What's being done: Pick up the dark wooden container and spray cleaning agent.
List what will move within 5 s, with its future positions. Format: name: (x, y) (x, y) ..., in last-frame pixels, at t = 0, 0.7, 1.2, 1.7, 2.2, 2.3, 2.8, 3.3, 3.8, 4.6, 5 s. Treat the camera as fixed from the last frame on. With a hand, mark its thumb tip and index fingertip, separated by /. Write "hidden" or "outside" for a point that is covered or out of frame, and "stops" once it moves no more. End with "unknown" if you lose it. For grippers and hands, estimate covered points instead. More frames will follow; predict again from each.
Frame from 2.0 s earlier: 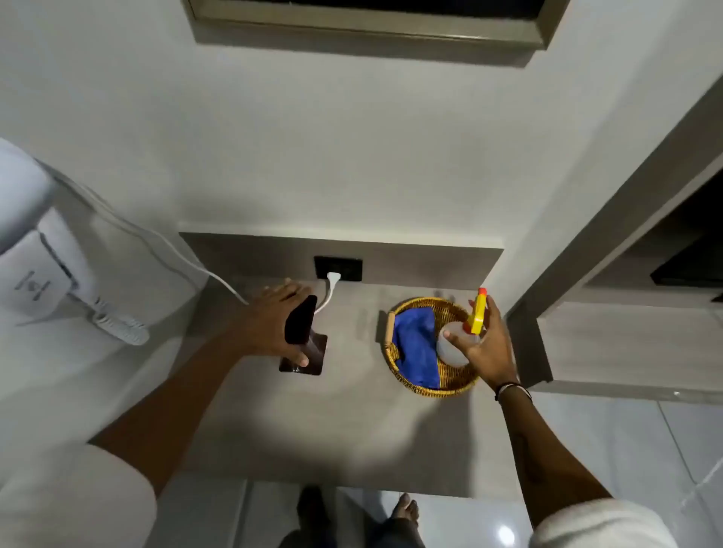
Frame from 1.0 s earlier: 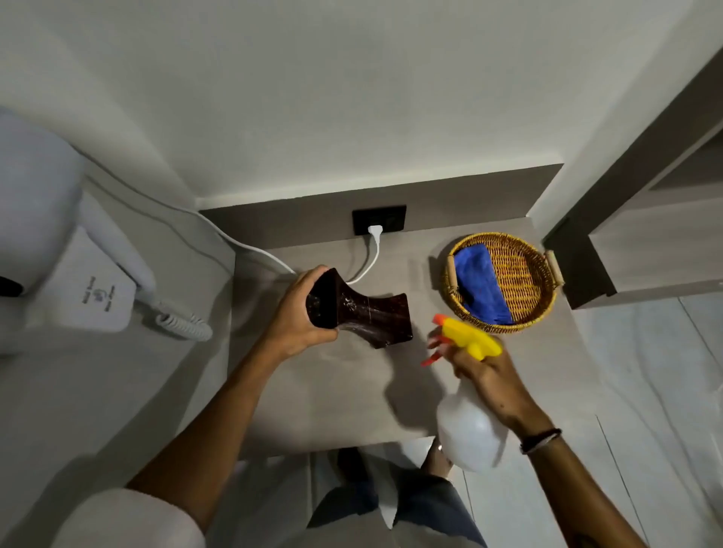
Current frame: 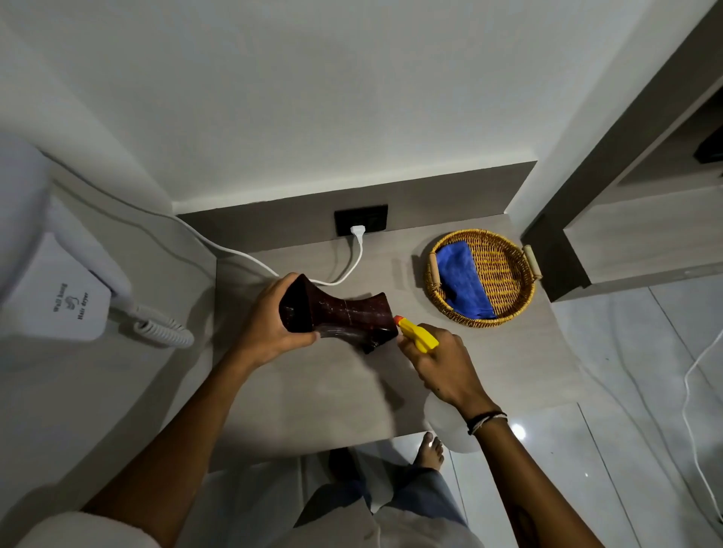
dark red-brown wooden container: (338, 316) (331, 317) (337, 325) (333, 326) (345, 326) (350, 326) (355, 327) (360, 317) (347, 336) (355, 332) (359, 334)
white spray bottle with yellow trigger head: (441, 390) (423, 387) (451, 384) (419, 393) (412, 387) (414, 387) (440, 387) (460, 386) (454, 394) (431, 387) (446, 396)
left hand: (319, 335)/(301, 278) (309, 355)/(295, 284) (314, 311)/(300, 293) (321, 352)/(299, 289) (323, 351)/(312, 287) (334, 354)/(320, 286) (332, 350)/(321, 286) (354, 307)/(322, 258) (337, 322)/(307, 297) (337, 361)/(320, 295) (338, 363)/(323, 295)
right hand: (400, 335)/(409, 352) (369, 341)/(380, 352) (405, 332)/(421, 346) (364, 351)/(384, 361) (360, 348)/(373, 354) (363, 348)/(371, 351) (397, 343)/(407, 350) (418, 332)/(431, 347) (410, 342)/(423, 356) (384, 349)/(399, 355) (398, 354)/(413, 362)

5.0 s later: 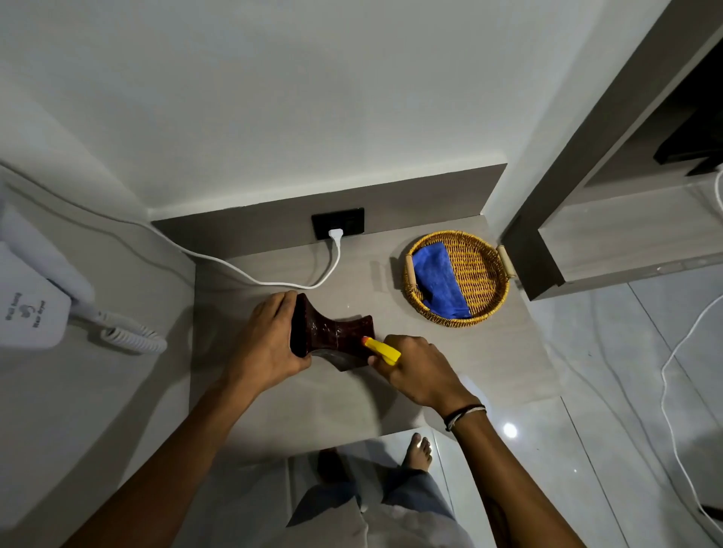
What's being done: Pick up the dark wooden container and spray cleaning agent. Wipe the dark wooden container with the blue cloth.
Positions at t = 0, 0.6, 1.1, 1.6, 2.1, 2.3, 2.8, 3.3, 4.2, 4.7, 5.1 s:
dark red-brown wooden container: (332, 336) (335, 323) (350, 315) (359, 311) (352, 313) (341, 323) (341, 332) (342, 332) (336, 334) (346, 322) (352, 322)
white spray bottle with yellow trigger head: (420, 394) (489, 277) (482, 255) stops
blue cloth: (438, 280) (438, 280) (438, 280) (438, 280) (431, 267) (450, 284) (334, 343) (315, 342) (407, 372) (397, 364) (400, 360)
left hand: (311, 365)/(296, 297) (315, 357)/(305, 291) (339, 359)/(322, 293) (360, 345)/(342, 275) (353, 334)/(328, 279) (329, 350)/(315, 288) (325, 362)/(311, 301) (319, 360)/(312, 307) (323, 325)/(301, 296) (341, 361)/(311, 286) (337, 340)/(326, 286)
right hand: (370, 354)/(385, 361) (488, 242)/(497, 224) (490, 233)/(518, 208) (420, 284)/(427, 253) (437, 285)/(435, 248) (455, 303)/(467, 267) (339, 359)/(346, 315) (326, 374)/(322, 317) (417, 370)/(415, 333) (399, 356)/(389, 327) (403, 353)/(392, 324)

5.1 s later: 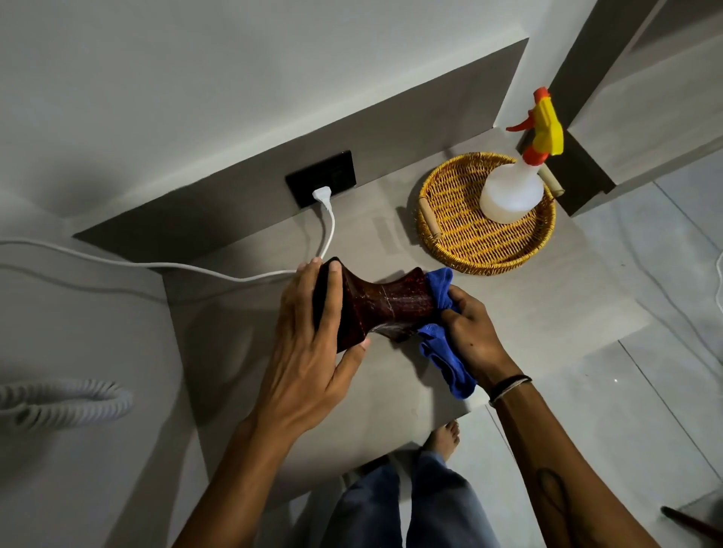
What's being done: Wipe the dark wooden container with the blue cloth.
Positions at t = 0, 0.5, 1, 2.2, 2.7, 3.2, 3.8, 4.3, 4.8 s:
dark red-brown wooden container: (374, 303) (370, 310) (372, 316) (366, 327) (373, 327) (364, 322) (376, 323) (363, 323) (377, 317)
blue cloth: (442, 332) (410, 313) (374, 327) (444, 345) (456, 324) (432, 315) (368, 330) (453, 356) (456, 339)
left hand: (363, 334)/(329, 265) (356, 347)/(329, 267) (354, 357)/(330, 278) (355, 355)/(296, 279) (359, 378)/(323, 287) (352, 367)/(315, 288) (358, 363)/(327, 314) (328, 292)/(307, 303) (373, 361)/(316, 268)
right hand: (444, 322)/(422, 291) (413, 339)/(410, 283) (383, 369)/(373, 301) (442, 328)/(422, 300) (466, 320)/(457, 281) (437, 357)/(428, 292) (379, 378)/(361, 314) (450, 337)/(432, 302) (446, 322)/(425, 293)

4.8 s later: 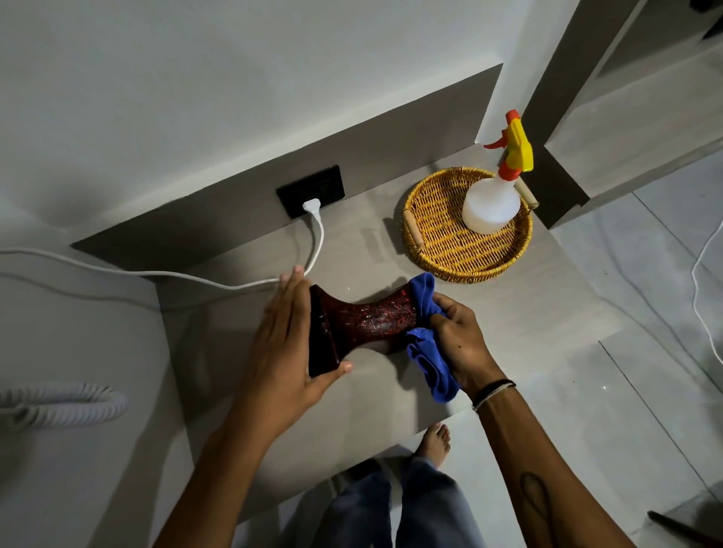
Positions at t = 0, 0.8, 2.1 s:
dark red-brown wooden container: (361, 322) (356, 323) (374, 295)
blue cloth: (427, 339) (403, 313) (442, 218)
left hand: (356, 363)/(303, 276) (346, 362)/(310, 294) (407, 353)/(348, 262)
right hand: (428, 328)/(408, 300) (416, 355)/(406, 295) (462, 262)/(450, 198)

